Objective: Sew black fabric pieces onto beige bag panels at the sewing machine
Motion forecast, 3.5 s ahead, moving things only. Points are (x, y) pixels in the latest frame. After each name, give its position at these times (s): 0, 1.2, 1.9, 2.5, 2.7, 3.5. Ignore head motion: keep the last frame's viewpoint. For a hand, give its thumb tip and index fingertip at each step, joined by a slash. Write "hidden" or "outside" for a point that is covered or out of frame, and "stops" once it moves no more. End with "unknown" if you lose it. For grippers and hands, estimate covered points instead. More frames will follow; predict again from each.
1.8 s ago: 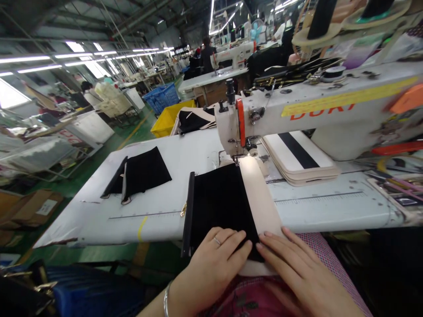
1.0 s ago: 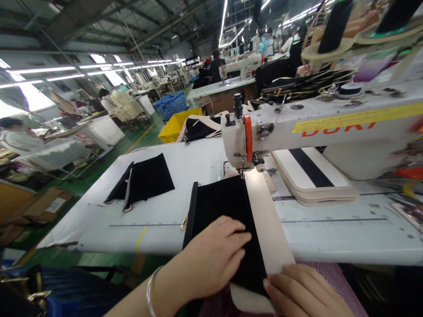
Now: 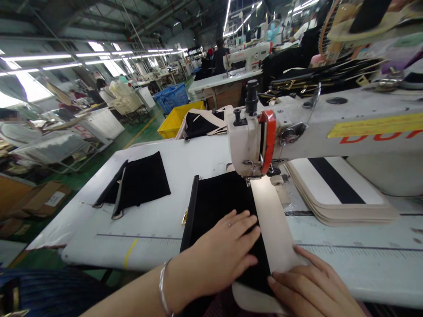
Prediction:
black fabric piece with zipper trim: (223, 220) (220, 188) (217, 165) (216, 157) stops
beige bag panel: (274, 233) (262, 195) (258, 182) (259, 182) (260, 182) (239, 188)
left hand: (260, 262)/(263, 232) (246, 236)/(258, 231) (240, 199)/(250, 197) (241, 187)/(247, 187) (240, 187)/(247, 187) (226, 177)/(233, 173)
right hand: (283, 304)/(270, 285) (271, 243)/(258, 226) (259, 210)/(252, 196) (259, 202)/(253, 190) (259, 203)/(253, 190) (263, 200)/(252, 189)

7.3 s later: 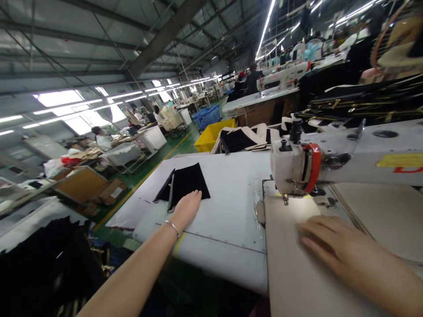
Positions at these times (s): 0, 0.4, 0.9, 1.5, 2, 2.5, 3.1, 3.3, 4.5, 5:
black fabric piece with zipper trim: (188, 183) (224, 222) (225, 247) (274, 267) (271, 259) (275, 261) (272, 265) (272, 252) (269, 241) (263, 214)
beige bag panel: (305, 264) (304, 262) (313, 278) (332, 283) (330, 278) (331, 279) (333, 287) (326, 262) (320, 252) (311, 229)
left hand: (197, 200)/(202, 191) (232, 215)/(236, 215) (244, 183)/(243, 188) (280, 209)/(285, 208) (281, 204)/(282, 204) (282, 214)/(291, 211) (283, 224)/(291, 215) outside/(311, 310) (292, 253)/(302, 236) (297, 290)/(306, 281)
right hand: (303, 239)/(295, 225) (299, 229)/(289, 212) (300, 227)/(290, 212) (299, 227)/(290, 209) (297, 228)/(290, 208) (298, 228)/(290, 211) (305, 241)/(296, 223) outside/(315, 284) unknown

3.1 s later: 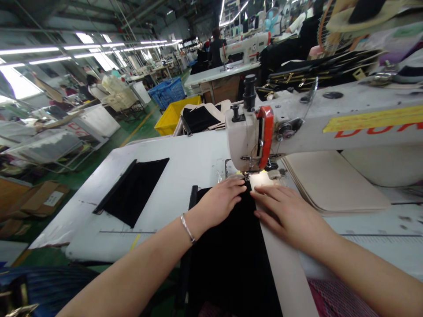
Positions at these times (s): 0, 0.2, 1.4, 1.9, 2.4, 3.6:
black fabric piece with zipper trim: (228, 254) (224, 237) (227, 229) (222, 205) (222, 188) (217, 156)
beige bag panel: (281, 255) (274, 232) (273, 226) (268, 208) (265, 198) (260, 180)
left hand: (243, 203)/(249, 193) outside/(263, 280) (250, 230)/(258, 211) (252, 266)/(260, 254) (246, 237)/(256, 232) (239, 184)/(246, 184)
right hand: (260, 216)/(253, 200) (283, 281)/(267, 255) unknown

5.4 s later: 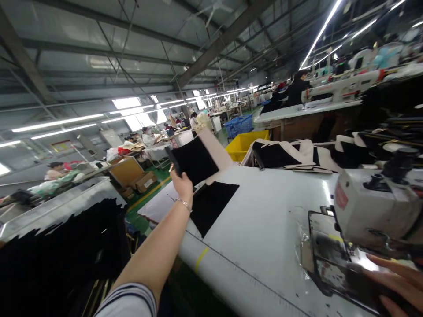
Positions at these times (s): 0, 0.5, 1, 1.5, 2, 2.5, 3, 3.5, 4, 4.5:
black fabric piece with zipper trim: (194, 159) (185, 179) (174, 204) stops
beige bag panel: (216, 153) (200, 171) (181, 192) stops
black fabric piece with zipper trim: (210, 204) (210, 204) (210, 204) (210, 204) (210, 204) (210, 204) (210, 204) (215, 201) (264, 290) outside

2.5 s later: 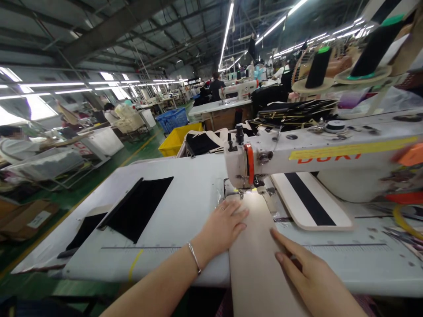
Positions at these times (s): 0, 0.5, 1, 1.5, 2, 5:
black fabric piece with zipper trim: (137, 206) (137, 206) (143, 202) (188, 252) (225, 262) (221, 213)
beige bag panel: (261, 260) (260, 255) (254, 245) (259, 255) (273, 258) (258, 214)
left hand: (245, 226)/(250, 212) (245, 221)/(251, 209) (170, 180)/(169, 178) (188, 182)/(191, 188) (238, 203)/(236, 203) (247, 266)/(255, 262)
right hand: (281, 251)/(274, 230) (278, 246)/(272, 227) (254, 229)/(248, 218) (253, 220)/(245, 209) (251, 221)/(244, 203) unknown

